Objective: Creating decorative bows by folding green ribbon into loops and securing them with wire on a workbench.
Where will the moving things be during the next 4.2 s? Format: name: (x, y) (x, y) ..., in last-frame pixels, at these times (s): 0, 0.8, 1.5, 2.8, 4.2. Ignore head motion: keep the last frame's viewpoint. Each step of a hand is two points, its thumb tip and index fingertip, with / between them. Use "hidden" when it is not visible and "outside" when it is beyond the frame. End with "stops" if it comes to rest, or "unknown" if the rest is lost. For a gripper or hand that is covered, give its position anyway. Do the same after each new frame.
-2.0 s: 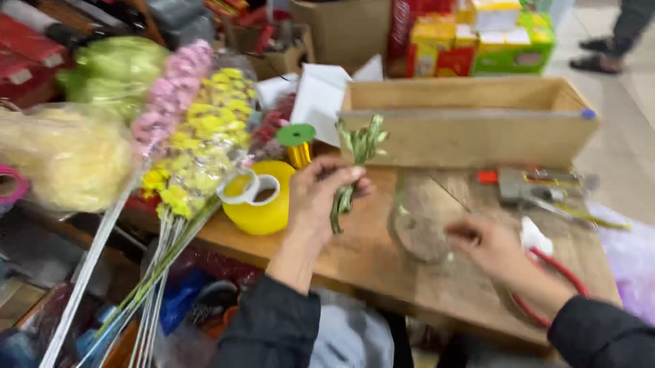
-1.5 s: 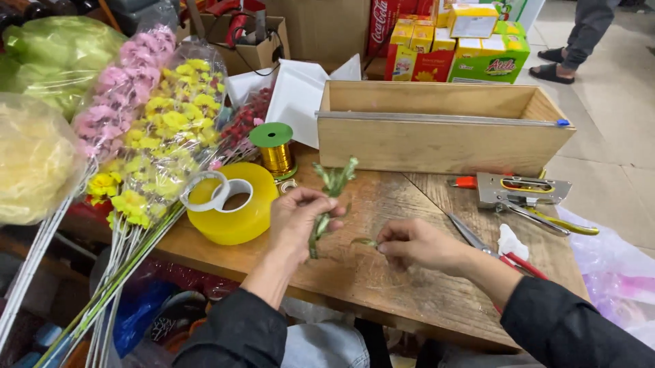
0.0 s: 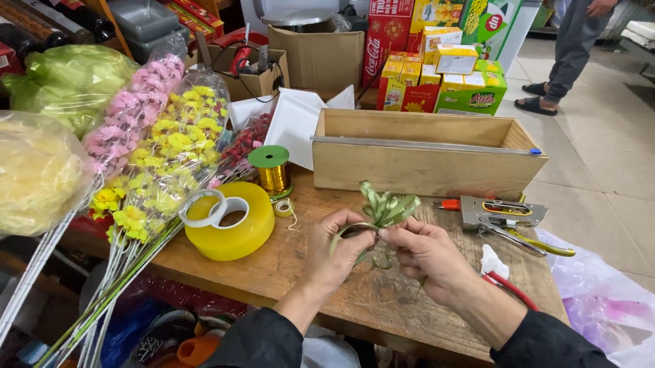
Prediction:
green ribbon bow: (385, 220) (401, 232) (391, 246) (409, 261) (392, 335)
short green ribbon strip: (353, 229) (363, 244) (394, 238) (396, 233) (444, 282)
left hand: (374, 235)/(373, 235) (385, 242)/(379, 234) (385, 240)/(376, 235) (403, 247)/(398, 248) (421, 316)/(416, 305)
right hand: (380, 236)/(398, 238) (385, 241)/(387, 232) (394, 248)/(392, 248) (411, 260)/(408, 240) (447, 286)/(441, 300)

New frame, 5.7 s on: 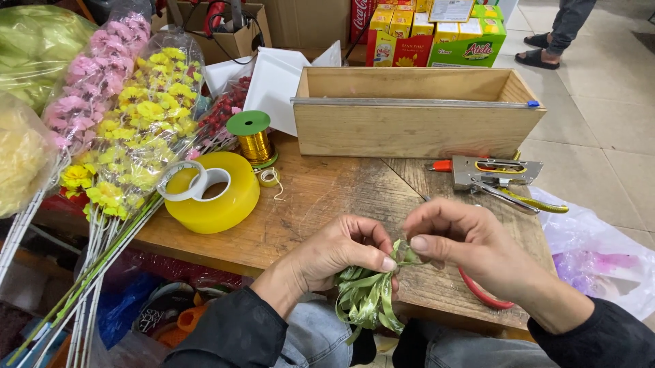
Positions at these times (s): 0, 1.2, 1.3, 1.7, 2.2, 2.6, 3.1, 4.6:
green ribbon bow: (368, 291) hidden hidden (446, 310) (443, 303) (446, 315) (451, 335) (439, 334)
short green ribbon strip: (399, 254) (481, 302) (470, 292) (435, 258) (488, 277) (478, 284) (462, 311) hidden
right hand: (415, 246)/(405, 235) (489, 285)/(487, 259) (466, 272)/(475, 256) (515, 280)/(485, 257) (541, 281)/(529, 280) (520, 266)/(502, 273) (542, 284)/(519, 289) (457, 321)/(460, 275)

